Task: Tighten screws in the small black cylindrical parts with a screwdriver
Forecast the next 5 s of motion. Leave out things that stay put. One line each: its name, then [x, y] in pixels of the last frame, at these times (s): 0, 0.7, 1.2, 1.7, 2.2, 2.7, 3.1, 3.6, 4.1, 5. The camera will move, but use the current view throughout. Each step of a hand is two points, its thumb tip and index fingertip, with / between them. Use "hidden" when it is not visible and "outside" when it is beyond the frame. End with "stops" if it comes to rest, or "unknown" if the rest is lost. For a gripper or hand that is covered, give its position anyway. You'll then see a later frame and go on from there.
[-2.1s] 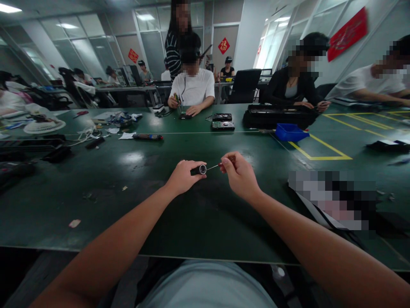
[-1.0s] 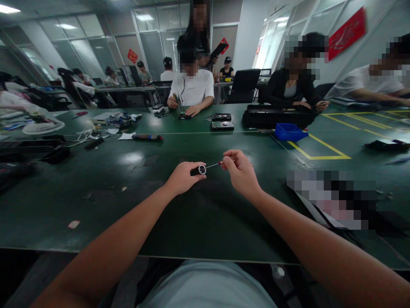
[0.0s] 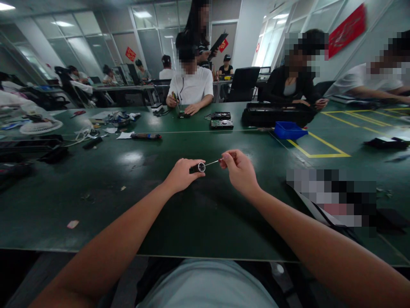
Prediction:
right hand: [224, 153]/[222, 157] [223, 157]/[219, 155] [222, 154]/[220, 160] [230, 148]/[227, 155] [225, 152]/[222, 157] [221, 155]/[221, 160] [220, 161]/[218, 161] [223, 157]/[218, 159] [226, 151]/[221, 157] [226, 151]/[222, 157]

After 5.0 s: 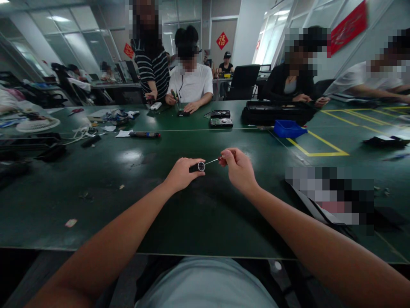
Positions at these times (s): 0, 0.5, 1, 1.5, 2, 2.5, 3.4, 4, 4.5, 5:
small red-handled screwdriver: [219, 158] [218, 162] [218, 160] [222, 159] [228, 149] [231, 145] [229, 148] [228, 151] stops
black cylinder with silver rim: [198, 167] [198, 168] [196, 167] [195, 167] [193, 161] [205, 164] [191, 151] [96, 155] [32, 176] [36, 176]
left hand: [204, 173]/[206, 162] [204, 174]/[205, 163] [203, 173]/[204, 163] [200, 172]/[203, 161] [199, 165]/[199, 157] [213, 166]/[212, 166] [198, 152]/[200, 152] [99, 148]/[101, 147] [40, 170]/[37, 170] unknown
right hand: [225, 150]/[221, 155] [222, 153]/[219, 160] [222, 154]/[219, 152] [229, 146]/[227, 154] [237, 143]/[233, 145] [240, 140]/[237, 140] [240, 142]/[236, 141] [236, 144]/[233, 144] [233, 145]/[230, 146] [232, 146]/[229, 148]

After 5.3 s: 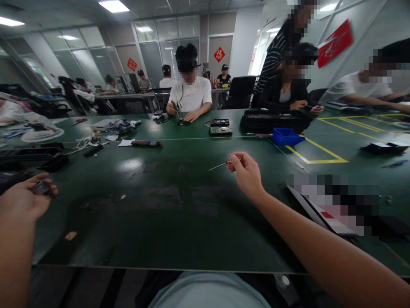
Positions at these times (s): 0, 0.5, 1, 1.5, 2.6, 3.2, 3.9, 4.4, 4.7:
small red-handled screwdriver: [226, 163] [226, 163] [227, 163] [226, 164] [222, 163] [220, 166] stops
black cylinder with silver rim: [41, 187] [120, 172] [189, 165] [204, 172] [202, 170] [200, 173] [200, 174] [199, 173] [202, 178]
left hand: [46, 186]/[47, 180] [121, 169]/[125, 162] [190, 168]/[197, 162] [208, 178]/[210, 168] [206, 174]/[207, 165] [205, 178]/[206, 165] [205, 179]/[206, 167] [204, 178]/[206, 166] [205, 183]/[210, 173]
right hand: [231, 156]/[229, 158] [231, 156]/[228, 159] [232, 156]/[230, 159] [233, 155]/[229, 159] [226, 160]/[225, 161] [224, 161]/[224, 164] [226, 161]/[221, 162] [227, 159]/[223, 162] [228, 157]/[226, 164]

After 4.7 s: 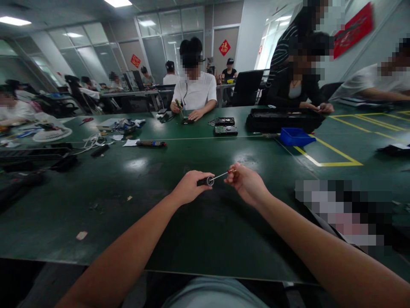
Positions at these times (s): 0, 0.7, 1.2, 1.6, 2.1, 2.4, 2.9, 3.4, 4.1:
black cylinder with silver rim: [207, 181] [205, 178] [205, 179] [204, 179] [204, 179] [197, 169] [202, 177] [183, 173] [155, 167]
left hand: [211, 187]/[215, 176] [210, 183]/[212, 173] [210, 184]/[212, 173] [209, 184]/[211, 173] [208, 185]/[210, 175] [203, 174]/[202, 164] [208, 178]/[208, 174] [214, 187]/[213, 185] [164, 159]/[163, 161]

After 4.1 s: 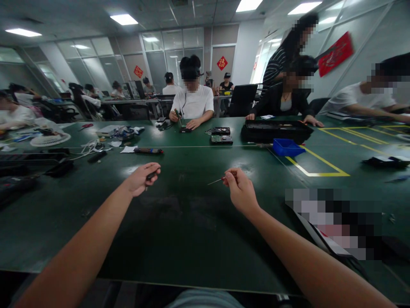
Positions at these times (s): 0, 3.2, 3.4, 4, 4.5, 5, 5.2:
black cylinder with silver rim: [151, 175] hidden [76, 180] [197, 181] [199, 186] stops

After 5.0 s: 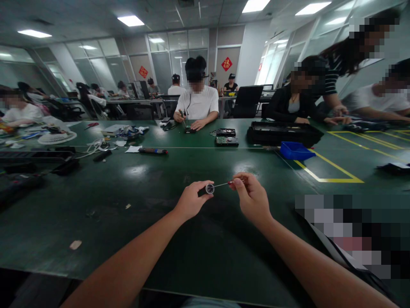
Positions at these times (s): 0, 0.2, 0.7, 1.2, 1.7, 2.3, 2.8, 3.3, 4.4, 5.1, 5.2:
right hand: [234, 180]/[232, 179] [231, 181]/[231, 182] [231, 181]/[235, 188] [233, 181]/[227, 184] [236, 174]/[232, 178] [239, 176]/[235, 179] [230, 181]/[240, 193] [235, 179]/[228, 184] [230, 181]/[228, 173] [232, 180]/[225, 181] [232, 180]/[225, 179]

